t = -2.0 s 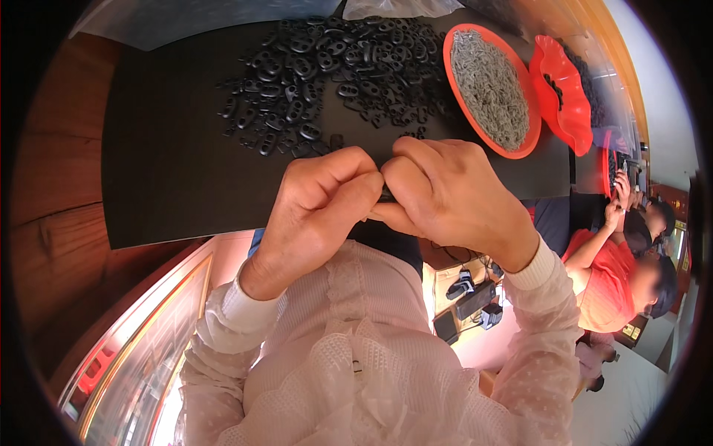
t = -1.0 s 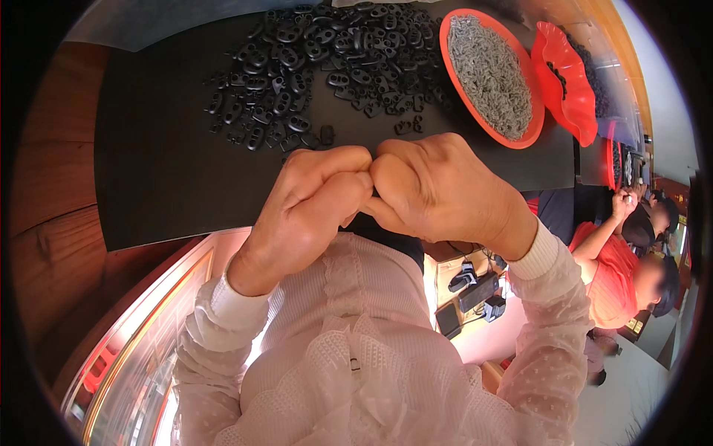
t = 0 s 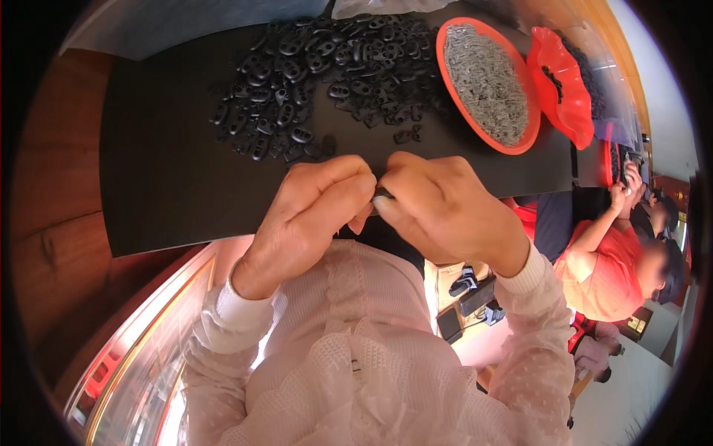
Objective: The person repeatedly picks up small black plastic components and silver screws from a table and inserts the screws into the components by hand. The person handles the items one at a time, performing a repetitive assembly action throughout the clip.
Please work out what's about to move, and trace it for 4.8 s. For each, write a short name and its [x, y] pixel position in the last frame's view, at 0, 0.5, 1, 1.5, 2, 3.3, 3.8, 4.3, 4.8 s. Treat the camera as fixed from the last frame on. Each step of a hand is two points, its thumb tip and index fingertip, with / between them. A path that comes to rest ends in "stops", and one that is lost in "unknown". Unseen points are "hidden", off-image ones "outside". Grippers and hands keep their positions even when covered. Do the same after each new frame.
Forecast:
small black plastic plunger: hidden hidden hidden hidden hidden [358, 116] [363, 157] hidden hidden
left hand: [361, 178]/[354, 211] [358, 187]/[353, 219] [370, 190]/[352, 213] [372, 193]/[360, 215] [372, 194]/[362, 213] [370, 182]/[366, 192] [354, 163]/[367, 175] [360, 172]/[359, 192] [329, 186]/[341, 188]
right hand: [387, 204]/[411, 193] [585, 86]/[580, 86] [395, 80]/[384, 66] [373, 104]/[366, 91] [370, 114]/[366, 94] [372, 123]/[382, 119] [377, 169]/[373, 152] [376, 177]/[382, 172] [365, 190]/[374, 191]

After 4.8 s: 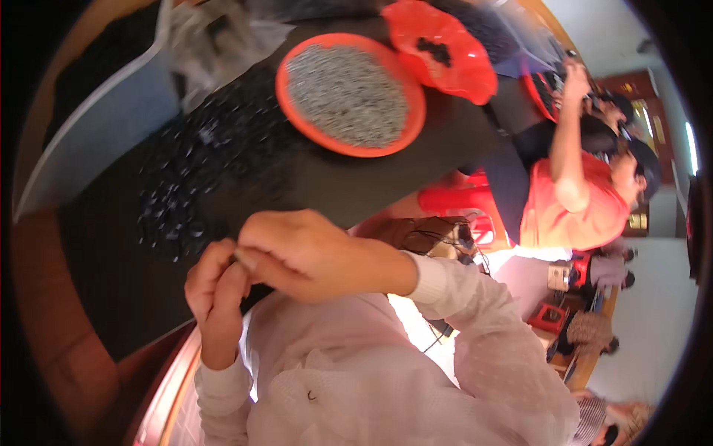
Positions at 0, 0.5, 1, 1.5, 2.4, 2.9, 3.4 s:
small black plastic plunger: hidden hidden [234, 260] [251, 262] [254, 256] [247, 246] [244, 244]
left hand: [231, 262]/[244, 259] [227, 260]/[235, 262] [232, 263]/[241, 262] [248, 267]/[253, 271] [246, 263]/[254, 266] [243, 254]/[249, 256] [240, 254]/[248, 257]
right hand: [246, 261]/[259, 256] [247, 267]/[263, 256] [355, 103]/[370, 92] [366, 88]/[377, 87] [343, 91]/[357, 96] [237, 232]/[254, 226] [232, 232]/[252, 229]

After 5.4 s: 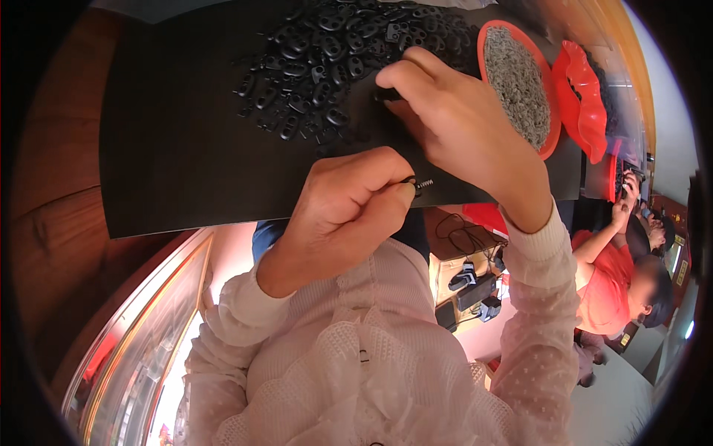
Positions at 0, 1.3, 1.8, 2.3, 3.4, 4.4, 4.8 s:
black oval cord lock housing: [387, 95] [437, 150] [438, 170] [427, 175] [422, 157] [415, 200] [414, 203]
small black plastic plunger: [411, 186] [403, 177] [404, 176] [408, 175] [416, 171] hidden hidden
left hand: [396, 191]/[399, 202] [393, 181]/[402, 192] [398, 180]/[398, 193] [400, 182]/[405, 192] [401, 166]/[412, 176] [400, 182]/[382, 199] [397, 184]/[379, 203]
right hand: [408, 103]/[401, 85] [439, 130]/[445, 153] [434, 149]/[459, 170] [421, 157]/[434, 167] [396, 192]/[427, 146] [399, 212]/[436, 191] [393, 215]/[429, 195]

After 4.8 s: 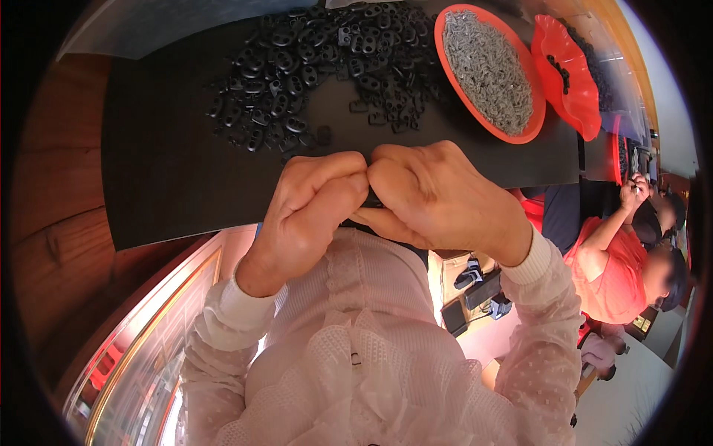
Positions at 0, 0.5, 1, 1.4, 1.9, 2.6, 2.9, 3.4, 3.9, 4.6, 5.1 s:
black oval cord lock housing: [372, 197] [372, 185] [374, 187] [378, 195] [375, 193] [376, 173] [369, 172] [371, 172] [373, 178] [379, 183] hidden
left hand: [354, 181]/[339, 201] [353, 164]/[350, 197] [352, 173]/[343, 206] [354, 176]/[345, 208] [357, 177]/[346, 207] [361, 166]/[358, 186] [359, 159]/[355, 176] [361, 155]/[355, 197] [359, 161]/[358, 193] [362, 168]/[354, 200] [364, 169]/[356, 201]
right hand: [361, 212]/[394, 189] [356, 212]/[390, 175] [358, 210]/[395, 185] [368, 219]/[401, 186] [365, 213]/[390, 183] [386, 168]/[399, 181] [379, 172]/[391, 185] [380, 169]/[403, 179] [369, 202]/[392, 179] [370, 202]/[383, 168] [389, 182]/[399, 178]

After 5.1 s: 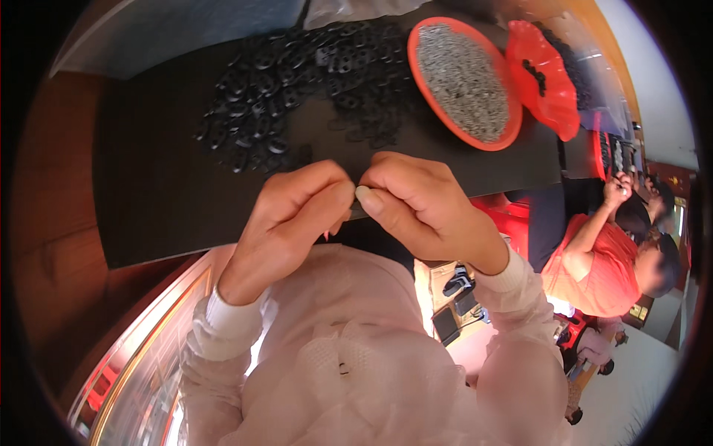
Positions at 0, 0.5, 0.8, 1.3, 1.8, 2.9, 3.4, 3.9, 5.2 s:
small black plastic plunger: hidden hidden hidden hidden hidden [367, 124] [344, 130] [366, 171] [364, 187]
left hand: [345, 185]/[339, 215] [352, 196]/[340, 221] [350, 202]/[338, 224] [356, 207]/[341, 223] [345, 209]/[334, 223] [355, 212]/[341, 226] [353, 211]/[347, 224] [350, 170]/[347, 179] [353, 190]/[358, 196]
right hand: [369, 195]/[379, 191] [579, 76]/[567, 77] [496, 74]/[488, 64] [367, 100]/[360, 90] [348, 120]/[349, 109] [380, 133]/[379, 116] [368, 138]/[362, 125] [382, 177]/[380, 167] [461, 82]/[466, 78]

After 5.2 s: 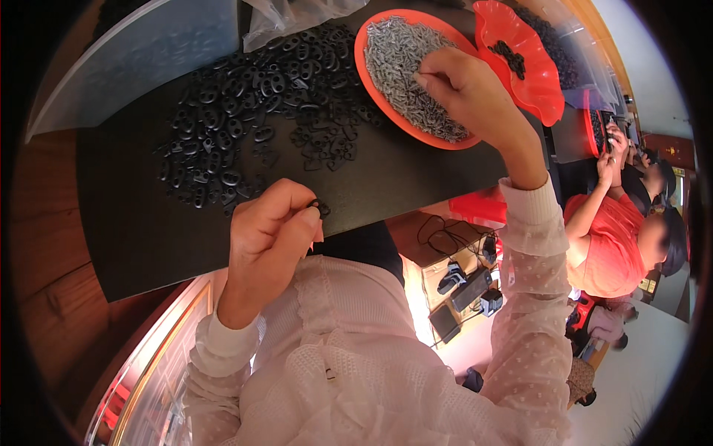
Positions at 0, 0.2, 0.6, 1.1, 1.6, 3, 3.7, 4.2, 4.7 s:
small silver spring: hidden hidden hidden hidden hidden [434, 68] [317, 186] [313, 187] hidden
left hand: [308, 213]/[313, 219] [309, 214]/[314, 219] [309, 210]/[317, 218] [308, 215]/[313, 221] [308, 216]/[313, 221] [308, 210]/[316, 214] [299, 201]/[312, 203] stops
right hand: [423, 77]/[429, 71] [429, 77]/[436, 72] [428, 73]/[443, 78] [442, 76]/[444, 72] [434, 90]/[440, 86] [437, 73]/[447, 86] [320, 175]/[337, 174] [315, 181]/[334, 178] [312, 186]/[328, 184]

